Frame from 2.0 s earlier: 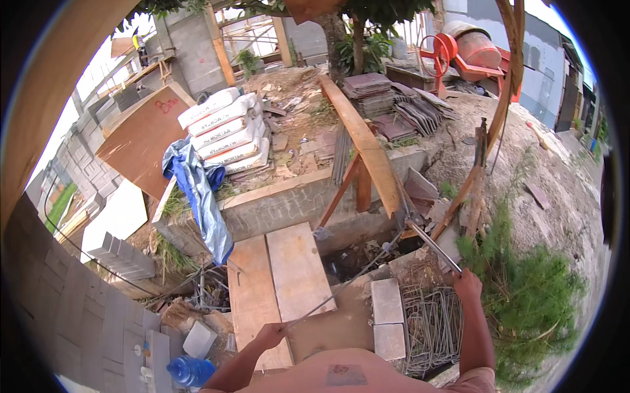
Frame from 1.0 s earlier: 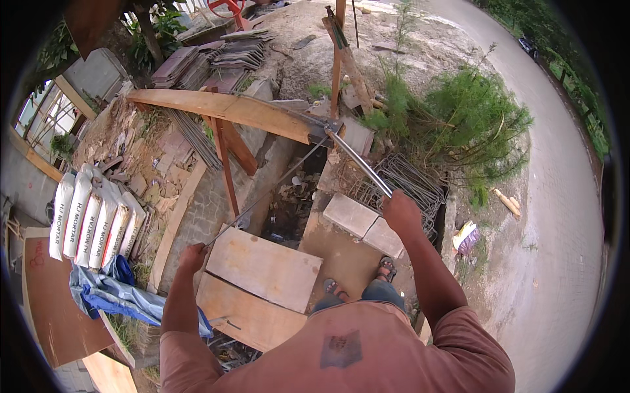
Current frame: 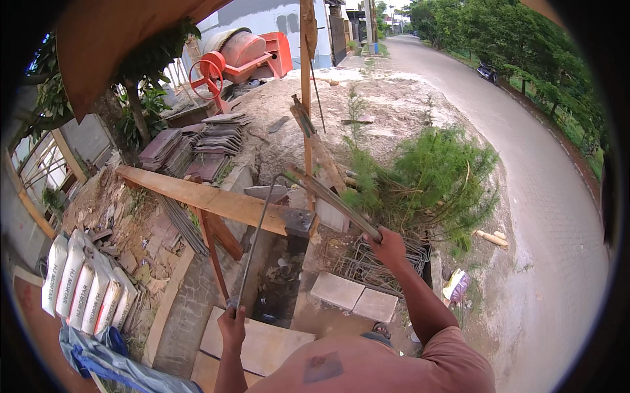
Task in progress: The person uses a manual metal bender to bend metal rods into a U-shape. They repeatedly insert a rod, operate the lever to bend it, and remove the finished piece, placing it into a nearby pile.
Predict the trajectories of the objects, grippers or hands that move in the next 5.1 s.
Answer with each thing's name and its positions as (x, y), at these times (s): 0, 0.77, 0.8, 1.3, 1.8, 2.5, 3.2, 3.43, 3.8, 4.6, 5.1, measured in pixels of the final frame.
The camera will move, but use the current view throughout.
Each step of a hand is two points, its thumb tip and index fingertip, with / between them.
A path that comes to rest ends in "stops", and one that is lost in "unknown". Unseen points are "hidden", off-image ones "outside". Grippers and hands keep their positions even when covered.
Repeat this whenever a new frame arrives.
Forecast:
steel bending lever: (335, 202) (315, 192) (315, 193) (363, 218) (367, 219) (374, 225) (374, 225) (373, 228) (371, 223) stops
bent steel rebar rod: (277, 178) (267, 227) (267, 227) (277, 220) (282, 218) stops
left hand: (242, 307)/(241, 316) (247, 338)/(250, 349) (248, 338)/(250, 349) (247, 328)/(249, 339) (232, 300)/(228, 310) (227, 282)/(222, 290) (254, 245)/(251, 253) (262, 237)/(261, 246) stops
right hand: (365, 237)/(378, 242) (344, 230)/(352, 231) (344, 230)/(352, 231) (389, 248)/(395, 247) (392, 245)/(401, 243) (392, 261)/(397, 261) (391, 261)/(398, 261) (391, 264)/(399, 263) (392, 252)/(401, 249) (393, 214)/(395, 210) (391, 205)/(391, 201)

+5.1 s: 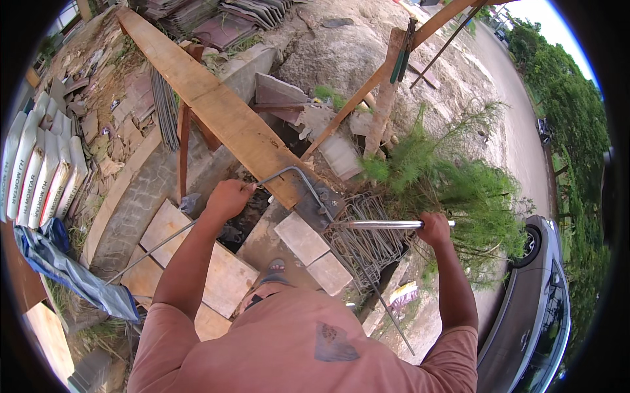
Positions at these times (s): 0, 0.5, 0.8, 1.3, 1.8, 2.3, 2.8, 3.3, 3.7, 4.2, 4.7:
steel bending lever: (388, 225) (386, 209) (381, 208) (378, 202) (375, 198) (372, 191) (375, 195) (373, 196) (375, 197) (363, 183) (365, 179)
bent steel rebar rod: (298, 169) (298, 169) (297, 170) (294, 168) (293, 167) (291, 164) (293, 168) (294, 168) (294, 168) (305, 180) (316, 196)
left hand: (255, 187)/(247, 193) (253, 186)/(240, 197) (253, 186)/(241, 197) (250, 183)/(238, 196) (250, 181)/(237, 193) (247, 178)/(232, 186) (249, 182)/(238, 193) (248, 183)/(237, 194) (247, 182)/(237, 193) (313, 246)/(303, 236) (374, 304)/(376, 315)
right hand: (420, 226)/(424, 223) (411, 202)/(420, 200) (410, 201)/(410, 196) (407, 198)/(404, 194) (413, 193)/(415, 189) (411, 184)/(413, 181) (413, 189)/(414, 186) (411, 191)/(411, 186) (411, 193)/(411, 188) (401, 185)/(403, 182) (401, 181)/(402, 180)

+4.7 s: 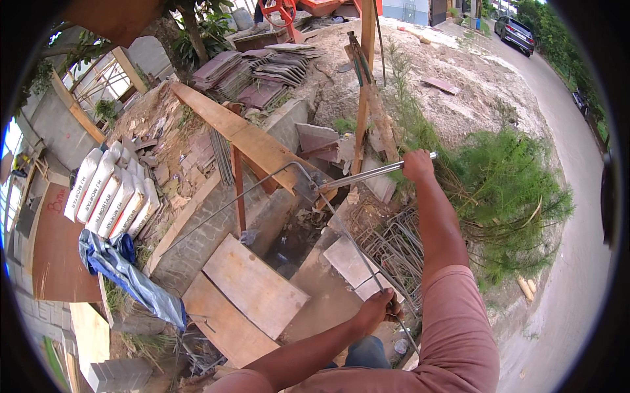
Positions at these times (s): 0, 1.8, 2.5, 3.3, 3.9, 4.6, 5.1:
steel bending lever: (372, 173) (357, 224) (349, 239) (383, 228) (394, 219) (388, 227) (372, 211)
bent steel rebar rod: (303, 171) (300, 173) (292, 171) (318, 171) (306, 170) (238, 14) outside
left hand: (390, 288)/(393, 302) (252, 284)/(247, 293) (222, 233)/(223, 234) (209, 233)/(204, 242) (211, 234)/(208, 243) (207, 225)/(214, 238) (259, 200)/(274, 194)
right hand: (406, 167)/(408, 166) (386, 261)/(405, 268) (356, 290)/(370, 302) (417, 267)/(428, 269) (430, 255)/(437, 255) (344, 278)/(344, 286) (304, 251)/(306, 254)

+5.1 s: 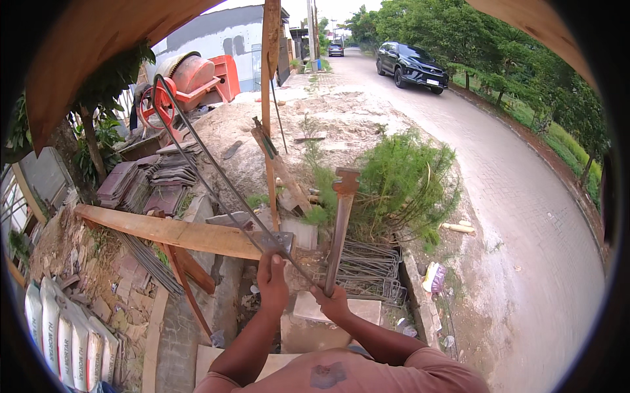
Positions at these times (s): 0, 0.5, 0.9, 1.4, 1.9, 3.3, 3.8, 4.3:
steel bending lever: (340, 232) (365, 288) (365, 293) (365, 287) (351, 246) (325, 230) (293, 225) (353, 232)
bent steel rebar rod: (160, 83) (186, 195) (182, 212) (182, 205) (182, 237) (207, 232) (190, 225) (185, 235)
left hand: (274, 255)/(278, 250) (168, 178)/(183, 182) (173, 187)/(174, 202) (171, 183)/(177, 197) (171, 227)/(181, 240) (210, 252)/(199, 248) (193, 239)/(177, 237) (192, 242)/(176, 238)
right hand: (311, 288)/(312, 291) (352, 334)/(358, 337) (352, 337)/(355, 338) (351, 335)/(354, 336) (367, 295)/(374, 297) (342, 262)/(349, 263) (307, 256)/(316, 257) (377, 234)/(383, 230)

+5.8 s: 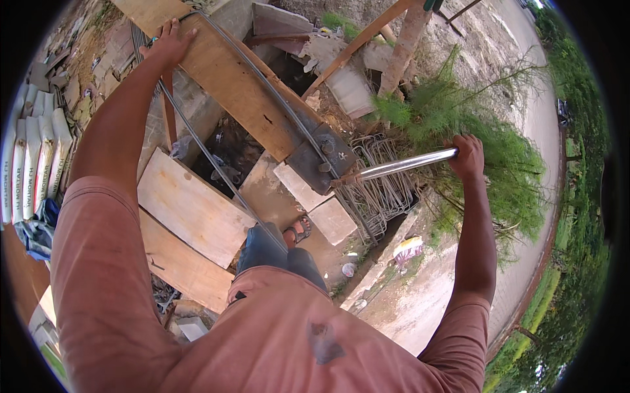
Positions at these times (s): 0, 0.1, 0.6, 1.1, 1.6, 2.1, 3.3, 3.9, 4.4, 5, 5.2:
steel bending lever: (399, 165) (398, 165) (387, 201) (355, 234) (367, 231) (370, 223) (324, 162) (437, 72) (402, 102) (383, 118) (379, 118)
bent steel rebar rod: (187, 17) (190, 13) (187, 14) (186, 15) (184, 17) (184, 17) (132, 2) outside (163, 2) (178, 11) (182, 8)
right hand: (452, 148)/(451, 139) (454, 153)/(452, 145) (427, 252)/(430, 252) (353, 305)/(359, 309) (386, 292)/(390, 301) (400, 264)/(403, 269) (315, 233)/(326, 235) (400, 156)/(399, 172) (354, 179)/(353, 197) (346, 186)/(346, 203) (344, 185)/(343, 201)

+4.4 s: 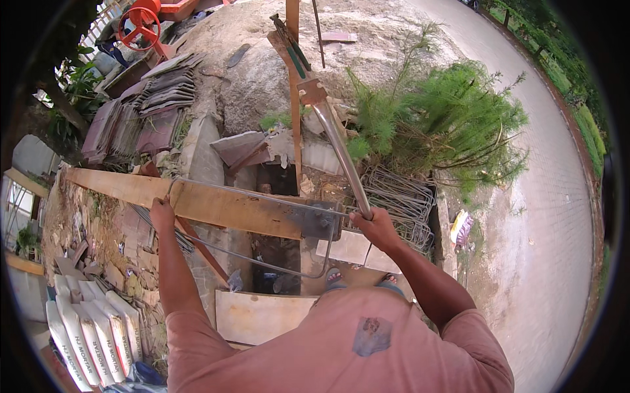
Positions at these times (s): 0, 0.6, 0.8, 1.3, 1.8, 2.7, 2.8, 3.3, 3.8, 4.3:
steel bending lever: (340, 149) (342, 166) (340, 167) (393, 208) (391, 183) (386, 182) (382, 185) (393, 209) (377, 251) (416, 256)
bent steel rebar rod: (170, 190) (179, 189) (181, 187) (184, 186) (183, 185) (184, 185) (184, 183) (183, 179) (187, 181) (177, 205)
left hand: (166, 194)/(162, 203) (198, 196)/(190, 196) (202, 192)/(180, 187) (202, 195)/(180, 192) (199, 195)/(178, 190) (198, 196)/(176, 191) (197, 195)/(174, 190) (198, 182)/(173, 178) (203, 183)/(179, 177) (261, 255)/(261, 236)
right hand: (351, 216)/(360, 227) (355, 224)/(363, 234) (352, 225)/(361, 234) (423, 211)/(432, 209) (408, 150)/(404, 148) (400, 142)/(404, 140) (397, 144)/(403, 140) (441, 214)/(443, 212) (413, 289)/(421, 291) (429, 295)/(435, 297)

